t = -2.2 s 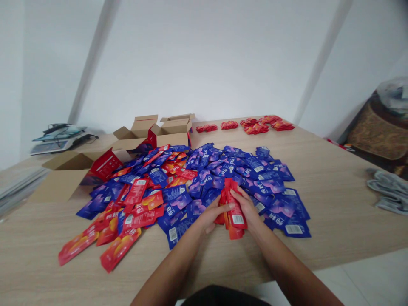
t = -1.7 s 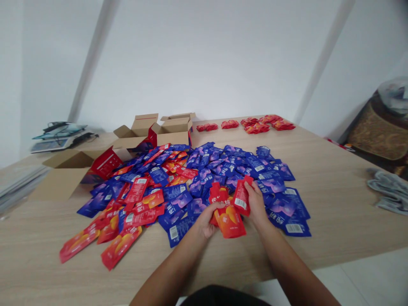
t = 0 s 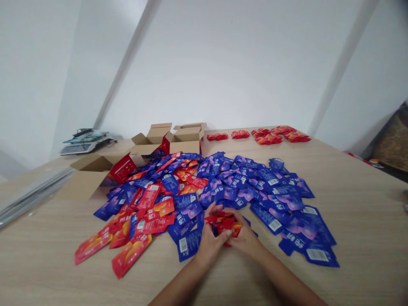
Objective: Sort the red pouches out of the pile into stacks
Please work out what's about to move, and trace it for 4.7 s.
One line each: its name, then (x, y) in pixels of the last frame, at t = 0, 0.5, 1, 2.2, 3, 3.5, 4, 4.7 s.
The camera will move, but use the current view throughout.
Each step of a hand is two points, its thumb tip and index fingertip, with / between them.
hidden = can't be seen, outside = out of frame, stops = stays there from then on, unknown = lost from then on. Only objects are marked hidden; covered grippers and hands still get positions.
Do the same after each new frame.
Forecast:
bunch of red pouches: (222, 224) (224, 224) (236, 214) (238, 215) (242, 213) (241, 213) (239, 213) (234, 222)
red pouch: (197, 181) (197, 181) (197, 181) (207, 179) (222, 200) hidden hidden hidden
red pouch: (188, 190) (188, 190) (188, 190) (188, 190) (188, 190) (188, 190) (194, 179) (221, 206)
blue pouch: (190, 244) (190, 244) (190, 244) (190, 244) (190, 244) (190, 244) (190, 244) (207, 254)
left hand: (229, 228)/(217, 205) (214, 222)/(209, 203) (227, 211)/(222, 197) (201, 183)/(193, 181) (218, 210)/(214, 208) (203, 192)/(206, 193) (192, 183)/(198, 176) (225, 190)/(220, 194)
right hand: (224, 233)/(225, 213) (220, 243)/(226, 208) (229, 223)/(229, 208) (232, 221)/(233, 211) (238, 219)/(235, 209) (237, 220)/(236, 210) (235, 220)/(233, 210) (237, 236)/(231, 218)

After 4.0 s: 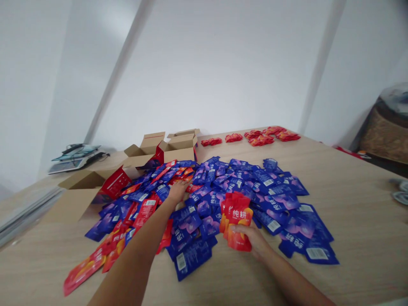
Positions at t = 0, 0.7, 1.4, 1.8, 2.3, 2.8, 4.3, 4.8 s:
bunch of red pouches: (237, 220) (232, 230) (237, 227) (237, 228) (240, 227) (242, 228) hidden (239, 216)
red pouch: (189, 188) (217, 215) (221, 213) (219, 211) (221, 212) (221, 213) hidden hidden
blue pouch: (193, 257) (203, 269) (200, 275) stops
left hand: (189, 192)/(194, 185) (220, 197)/(215, 201) (225, 209)/(229, 209) (219, 210)/(222, 198) (236, 218)/(233, 208) (233, 220)/(235, 214) (189, 195)/(195, 186) (192, 188)/(195, 187)
right hand: (232, 228)/(231, 217) (236, 245)/(229, 226) (242, 238)/(233, 222) (244, 239)/(235, 224) (248, 238)/(237, 223) (248, 239)/(237, 224) unknown

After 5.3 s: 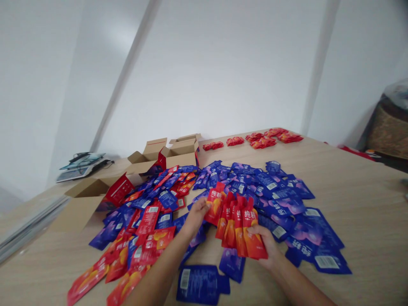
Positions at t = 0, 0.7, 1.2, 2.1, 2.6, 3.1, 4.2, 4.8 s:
bunch of red pouches: (242, 226) (237, 233) (240, 237) (256, 265) (267, 244) (254, 229) (245, 213) (247, 225)
red pouch: (215, 204) (220, 217) hidden hidden hidden hidden hidden hidden
blue pouch: (201, 284) (201, 284) (201, 284) (201, 284) (201, 284) (201, 284) (183, 271) (187, 272)
left hand: (210, 202)/(212, 201) (222, 207)/(225, 206) (240, 219)/(235, 207) (247, 238)/(253, 235) (265, 220)/(268, 216) (258, 230)/(250, 207) (256, 240)/(240, 203) (257, 254)/(237, 207)
right hand: (246, 232)/(240, 225) (241, 244)/(234, 228) (238, 245)/(233, 232) (252, 277)/(247, 253) (263, 253)/(260, 240) (252, 242)/(261, 212) (241, 228)/(246, 208) (246, 247)/(253, 202)

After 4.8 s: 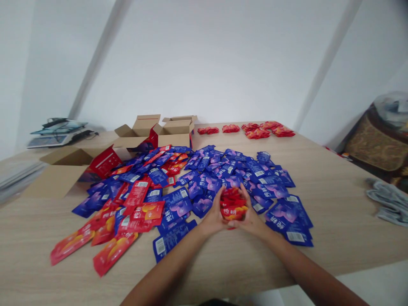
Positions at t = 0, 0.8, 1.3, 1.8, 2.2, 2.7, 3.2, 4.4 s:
bunch of red pouches: (233, 205) (231, 197) (231, 200) (231, 200) (231, 199) (230, 199) (231, 202) hidden
left hand: (239, 229)/(227, 189) (240, 218)/(219, 182) unknown
right hand: (230, 223)/(242, 186) (227, 206)/(239, 179) (239, 197)/(242, 184) (244, 194)/(240, 193) (240, 196)/(237, 192) (240, 195)/(237, 184) (238, 196)/(237, 188) unknown

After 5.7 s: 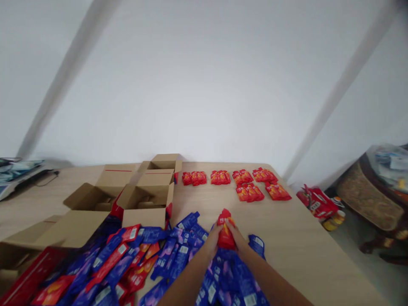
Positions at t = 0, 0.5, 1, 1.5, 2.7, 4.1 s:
bunch of red pouches: (225, 230) (225, 195) stops
left hand: (224, 226)/(224, 219) (224, 190)/(225, 191) (223, 197)/(216, 191) unknown
right hand: (226, 220)/(223, 223) (224, 190)/(223, 190) unknown

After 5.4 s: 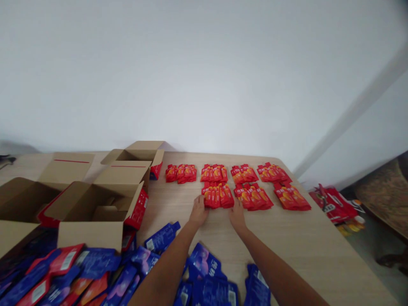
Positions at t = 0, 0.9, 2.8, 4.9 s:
left hand: (205, 211)/(207, 198) (216, 204)/(215, 195) unknown
right hand: (234, 209)/(234, 197) (220, 200)/(227, 191) unknown

